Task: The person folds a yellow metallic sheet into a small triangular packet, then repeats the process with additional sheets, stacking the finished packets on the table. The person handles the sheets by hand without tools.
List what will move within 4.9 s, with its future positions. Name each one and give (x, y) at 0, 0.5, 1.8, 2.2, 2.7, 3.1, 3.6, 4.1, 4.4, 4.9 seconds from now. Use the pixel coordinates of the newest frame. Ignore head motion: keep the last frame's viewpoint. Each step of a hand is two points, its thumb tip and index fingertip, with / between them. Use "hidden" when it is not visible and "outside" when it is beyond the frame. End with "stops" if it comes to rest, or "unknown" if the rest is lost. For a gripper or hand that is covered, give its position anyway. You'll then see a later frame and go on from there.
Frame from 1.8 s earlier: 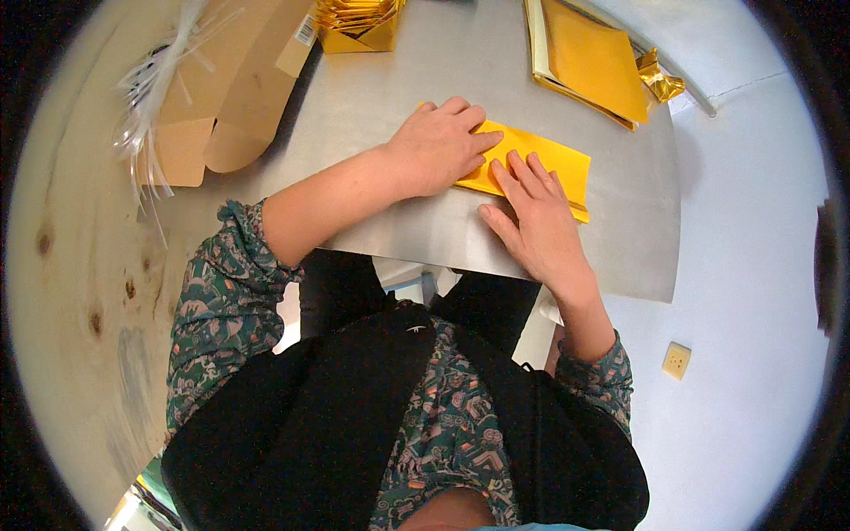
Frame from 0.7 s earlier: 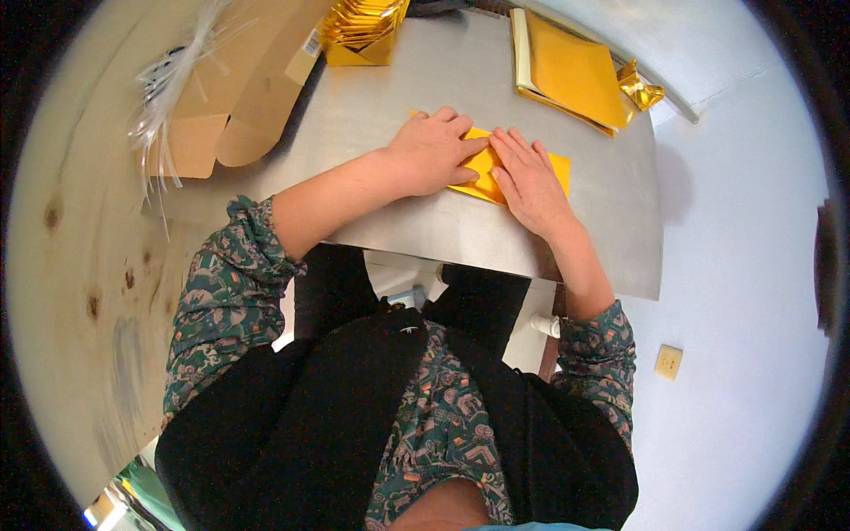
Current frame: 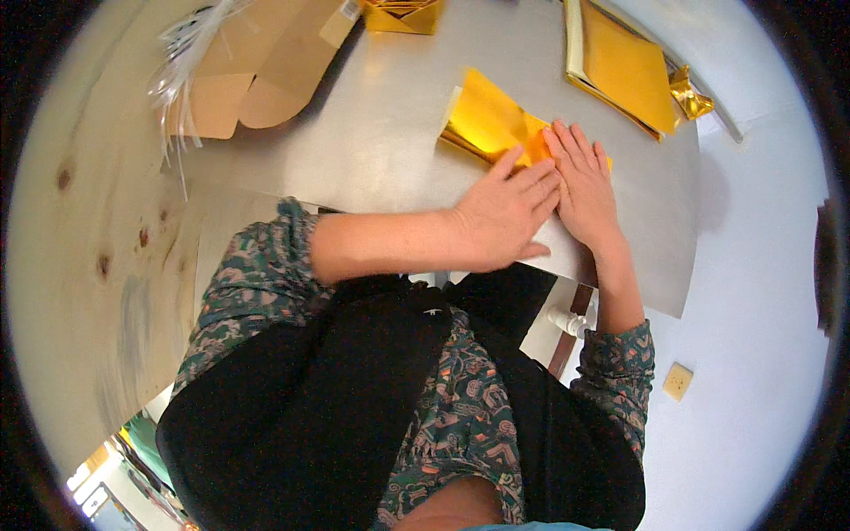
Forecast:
folded gold foil sheet: (530, 150) (526, 153) (519, 148) (522, 148) (527, 150) (527, 155) (526, 156) (523, 155) (519, 158) (548, 150)
left hand: (538, 242)/(554, 185) (491, 232)/(498, 173) (452, 154)/(472, 109) (453, 155)/(466, 108) (464, 128)/(468, 80) (476, 121)/(474, 86) (480, 116)/(473, 97) (478, 116)/(475, 102) (479, 118)/(477, 112) (488, 106)/(486, 97)
right hand: (553, 168)/(550, 132) (554, 168)/(553, 131) (552, 173)/(553, 135) (554, 177)/(555, 137) (556, 180)/(558, 138) (556, 178)/(556, 137) (551, 177)/(557, 133) (549, 175)/(571, 129) (562, 171)/(588, 128) (629, 160)/(624, 153)

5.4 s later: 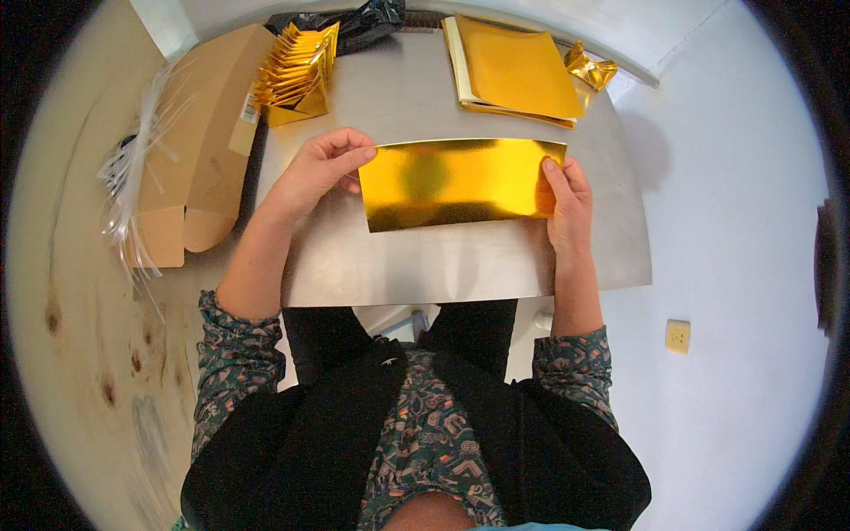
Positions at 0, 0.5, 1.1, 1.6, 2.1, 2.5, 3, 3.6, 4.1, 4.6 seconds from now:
folded gold foil sheet: (465, 181) (463, 183) (465, 182) (461, 197) (461, 199) (456, 202) (454, 206) (458, 202) (459, 197) (461, 228)
left hand: (372, 152)/(373, 156) (370, 155)/(372, 159) (372, 155)/(373, 159) (378, 175)/(373, 167) (386, 180)/(396, 170) (389, 195)/(398, 184) (387, 225)/(401, 180) (378, 232)/(404, 177) (380, 230)/(402, 176) (410, 282)/(407, 235)
right hand: (549, 161)/(543, 157) (553, 159)/(545, 160) (555, 163)/(547, 167) (538, 173)/(540, 175) (534, 175)/(541, 174) (457, 217)/(456, 191) (425, 271)/(403, 238) (452, 274)/(446, 233) (539, 253)/(539, 223) (439, 307)/(430, 270)

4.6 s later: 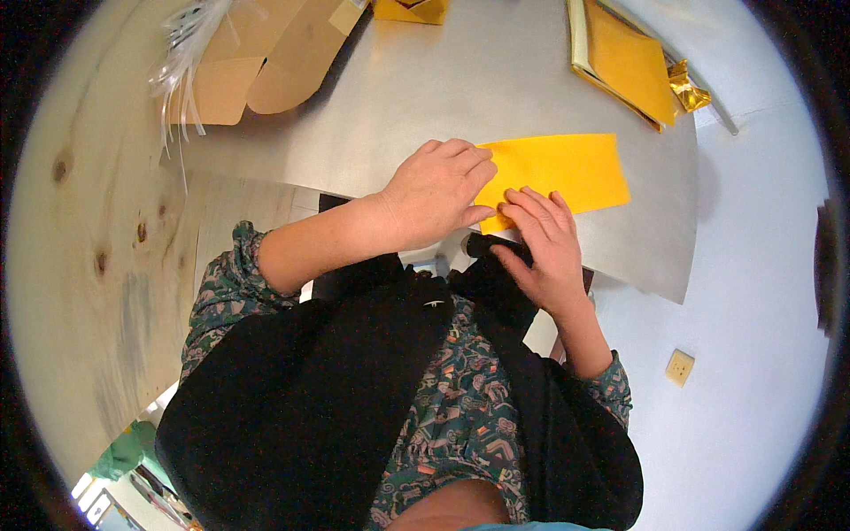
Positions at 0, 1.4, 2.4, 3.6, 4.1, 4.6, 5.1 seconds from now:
left hand: (480, 212)/(493, 165) (442, 215)/(470, 176) (441, 207)/(471, 178) (446, 213)/(465, 177) (439, 215)/(465, 175) (455, 218)/(476, 181) (449, 216)/(473, 179)
right hand: (500, 247)/(507, 205) (504, 248)/(507, 225) (536, 192)/(545, 194) (542, 192)/(553, 195) (540, 192)/(551, 195) (547, 196)/(558, 194) (544, 193)/(554, 177)

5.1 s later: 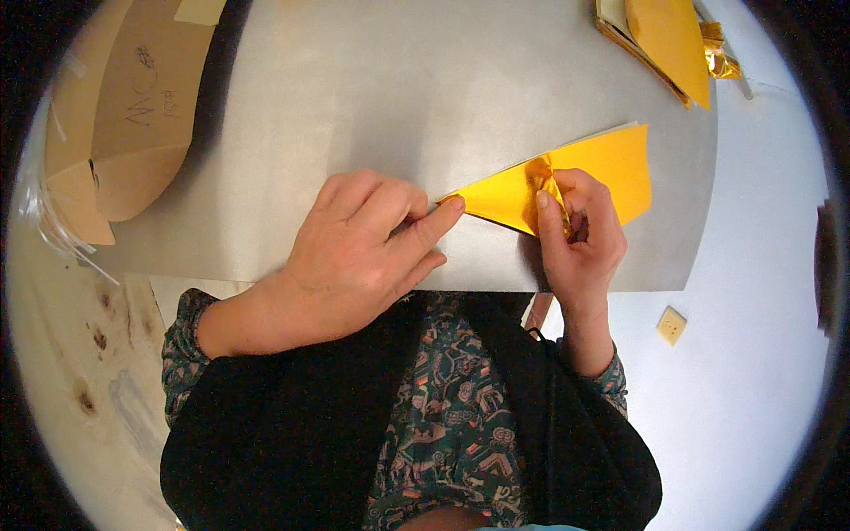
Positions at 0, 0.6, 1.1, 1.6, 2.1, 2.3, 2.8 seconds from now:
left hand: (423, 257)/(452, 211) (416, 258)/(440, 208) (417, 248)/(448, 203) (439, 256)/(457, 194) (436, 244)/(456, 187) (433, 246)/(458, 188) (440, 244)/(458, 184)
right hand: (544, 197)/(559, 179) (543, 194)/(550, 178) (537, 186)/(546, 169) (547, 188)/(551, 160) (473, 256)/(471, 209) (507, 268)/(507, 226) (554, 278)/(546, 238)

